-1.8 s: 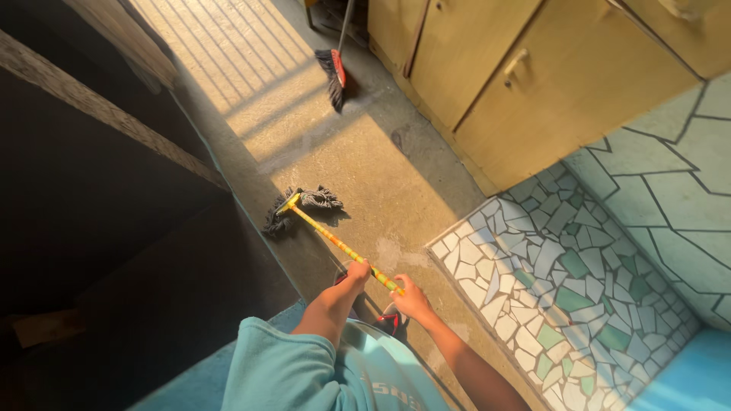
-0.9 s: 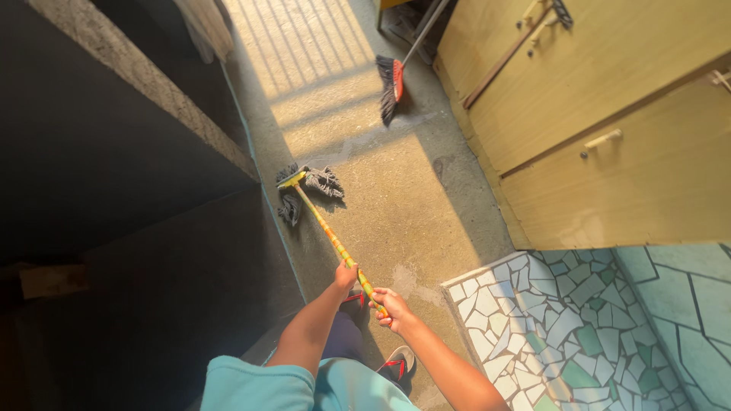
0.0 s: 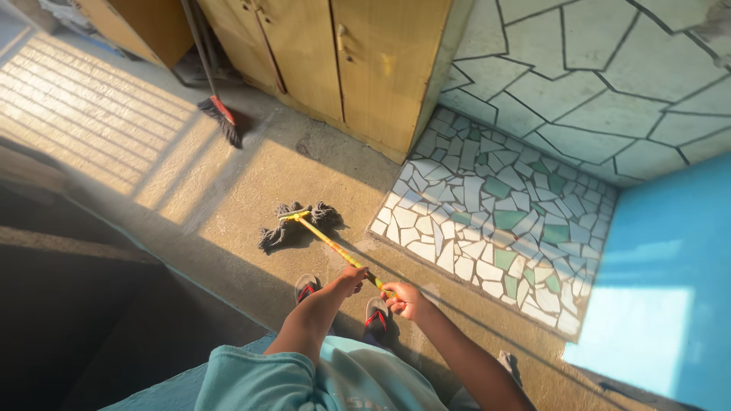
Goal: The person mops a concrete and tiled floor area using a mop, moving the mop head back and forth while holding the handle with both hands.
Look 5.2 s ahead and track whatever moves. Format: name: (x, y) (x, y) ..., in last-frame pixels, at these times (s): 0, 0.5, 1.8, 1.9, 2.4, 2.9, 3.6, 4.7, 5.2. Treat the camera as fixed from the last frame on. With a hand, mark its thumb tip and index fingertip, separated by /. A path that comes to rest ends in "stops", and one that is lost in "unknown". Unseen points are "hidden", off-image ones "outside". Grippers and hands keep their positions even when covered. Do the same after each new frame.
string mop with yellow handle: (327, 240) (318, 228) (249, 208) (243, 207) (217, 199) (225, 216) (226, 216) (245, 204) (275, 200)
left hand: (373, 264)/(366, 268) (361, 237)/(365, 248) (292, 208)/(298, 219) (287, 210)/(293, 219) (254, 208)/(254, 209) (267, 224)/(266, 224) (272, 232)/(271, 231) (294, 216)/(283, 220) (334, 215)/(315, 218)
right hand: (380, 284)/(381, 288) (383, 280)/(380, 273) (317, 242)/(314, 235) (310, 242)/(307, 235) (267, 227)/(265, 224) (294, 240)/(290, 244) (286, 250)/(283, 249) (315, 234)/(316, 229) (359, 236)/(360, 231)

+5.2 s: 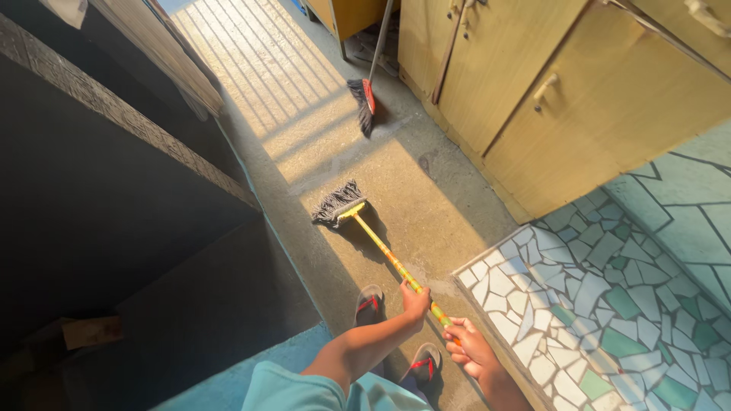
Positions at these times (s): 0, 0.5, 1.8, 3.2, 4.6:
string mop with yellow handle: (377, 240) (329, 177) (381, 267) (397, 284) (334, 178)
left hand: (429, 286)/(406, 275) (357, 208)/(352, 200) (428, 317)/(427, 305) (465, 350)/(444, 335) (336, 244)/(327, 231)
right hand: (448, 328)/(450, 321) (365, 238)/(371, 233) (438, 353)/(439, 337) (456, 378)/(453, 360) (369, 237)/(371, 225)

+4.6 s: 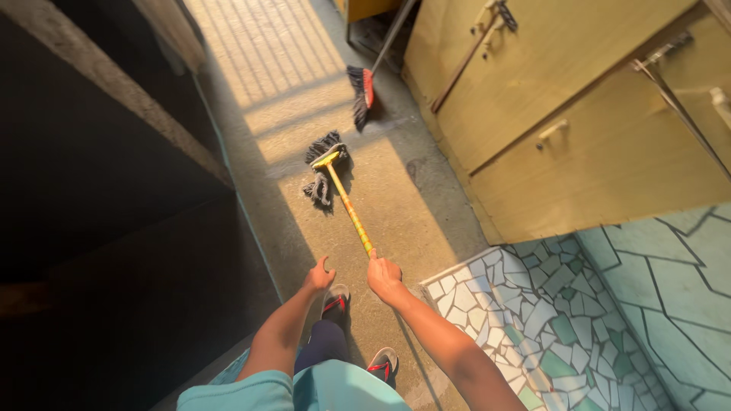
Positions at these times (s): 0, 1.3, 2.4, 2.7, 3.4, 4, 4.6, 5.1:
string mop with yellow handle: (345, 199) (396, 287) (336, 200) (346, 227) (386, 302) (363, 230) (337, 211) (346, 249)
left hand: (338, 270)/(328, 252) (425, 365)/(434, 330) (366, 266)/(361, 235) (377, 300)/(385, 269) (428, 369)/(429, 350) (400, 289)/(398, 278) (380, 260)/(372, 253) (398, 307)/(388, 299)
right hand: (375, 268)/(378, 253) (445, 373)/(442, 346) (370, 275)/(373, 255) (394, 315)/(394, 289) (438, 401)/(440, 377) (407, 314)/(406, 290) (379, 285)/(380, 261) (397, 336)/(396, 306)

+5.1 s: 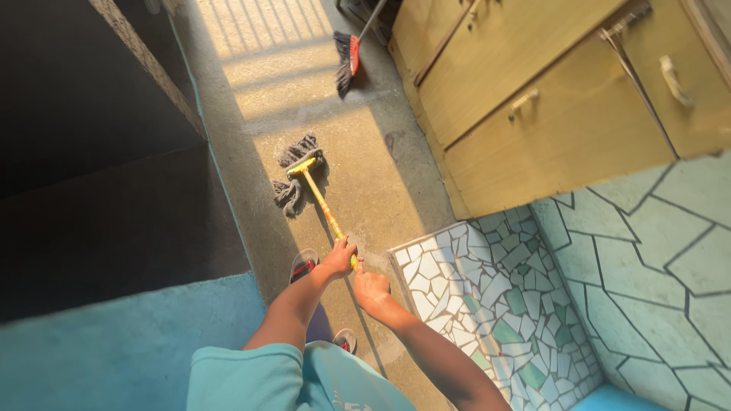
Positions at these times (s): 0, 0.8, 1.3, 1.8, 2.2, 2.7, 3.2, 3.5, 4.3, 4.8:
string mop with yellow handle: (321, 202) (400, 334) (380, 296) (369, 285) (368, 311) (355, 270) (319, 179) (307, 165) (344, 235) (347, 206)
left hand: (368, 260)/(359, 253) (428, 389)/(428, 388) (414, 346)/(415, 341) (397, 339)/(397, 328) (395, 364)/(397, 350) (381, 322)/(382, 313) (348, 241)/(352, 229) (333, 219)/(334, 198) (378, 297)/(381, 272) (380, 267)/(383, 261)
right hand: (364, 286)/(365, 260) outside/(441, 403) (434, 398)/(433, 373) (409, 383)/(411, 363) (407, 398)/(406, 375) (396, 358)/(397, 338) (358, 261)/(356, 245) (343, 249)/(341, 227) (394, 324)/(390, 301) (407, 307)/(407, 285)

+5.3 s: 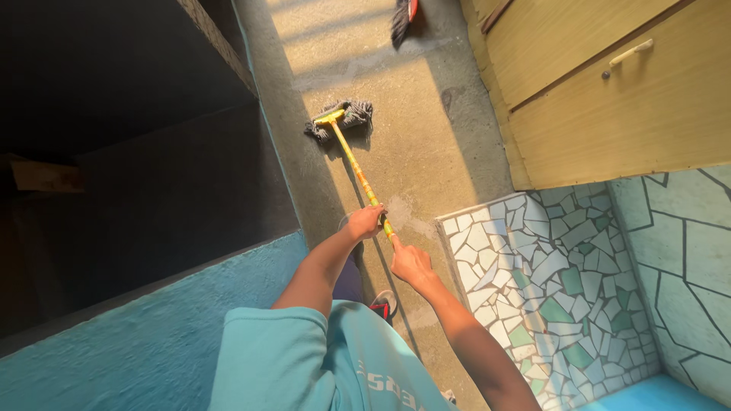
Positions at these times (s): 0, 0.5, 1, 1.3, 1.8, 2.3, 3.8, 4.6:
string mop with yellow handle: (353, 163) (370, 189) (374, 232) (377, 213) (352, 170) (346, 167) (350, 197) (354, 189)
left hand: (381, 227)/(386, 213) (393, 224)/(388, 213) (391, 276)/(390, 277) (389, 255)/(390, 260) (362, 208)/(367, 218) (364, 207)/(370, 214) (379, 229)/(383, 218) (389, 234)/(387, 237)
right hand: (397, 255)/(395, 235) (407, 279)/(408, 259) (400, 350)/(403, 328) (397, 322)/(398, 303) (362, 264)/(367, 241) (371, 266)/(372, 246) (391, 279)/(395, 265) (398, 280)/(403, 266)

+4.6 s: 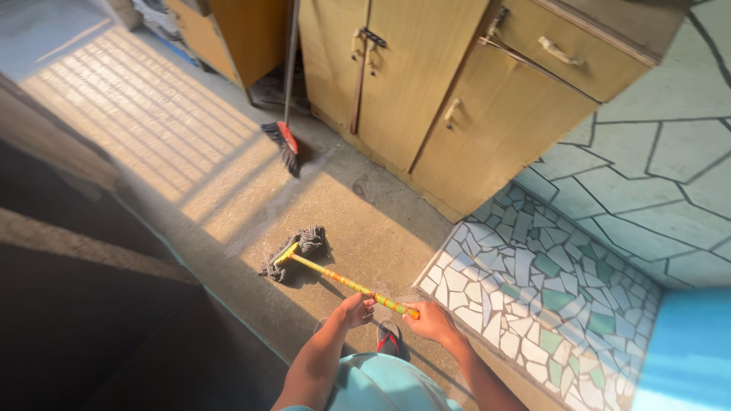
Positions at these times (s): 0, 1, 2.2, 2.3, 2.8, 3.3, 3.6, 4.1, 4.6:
string mop with yellow handle: (327, 273) (313, 272) (323, 261) (337, 264) (332, 258) (337, 248) (376, 270) (339, 265) (314, 262)
left hand: (376, 290)/(377, 293) (353, 285)/(350, 281) (368, 275)/(364, 277) (385, 278)/(382, 282) (375, 280)/(367, 280) (376, 289)/(368, 262) (419, 305)/(420, 293) (385, 312)/(385, 303) (343, 302)/(341, 282)
right hand: (405, 317)/(402, 305) (380, 316)/(377, 304) (390, 308)/(391, 301) (406, 310)/(407, 302) (389, 311)/(387, 301) (382, 299)/(385, 283) (445, 321)/(448, 313) (401, 326)/(406, 316) (353, 323)/(358, 313)

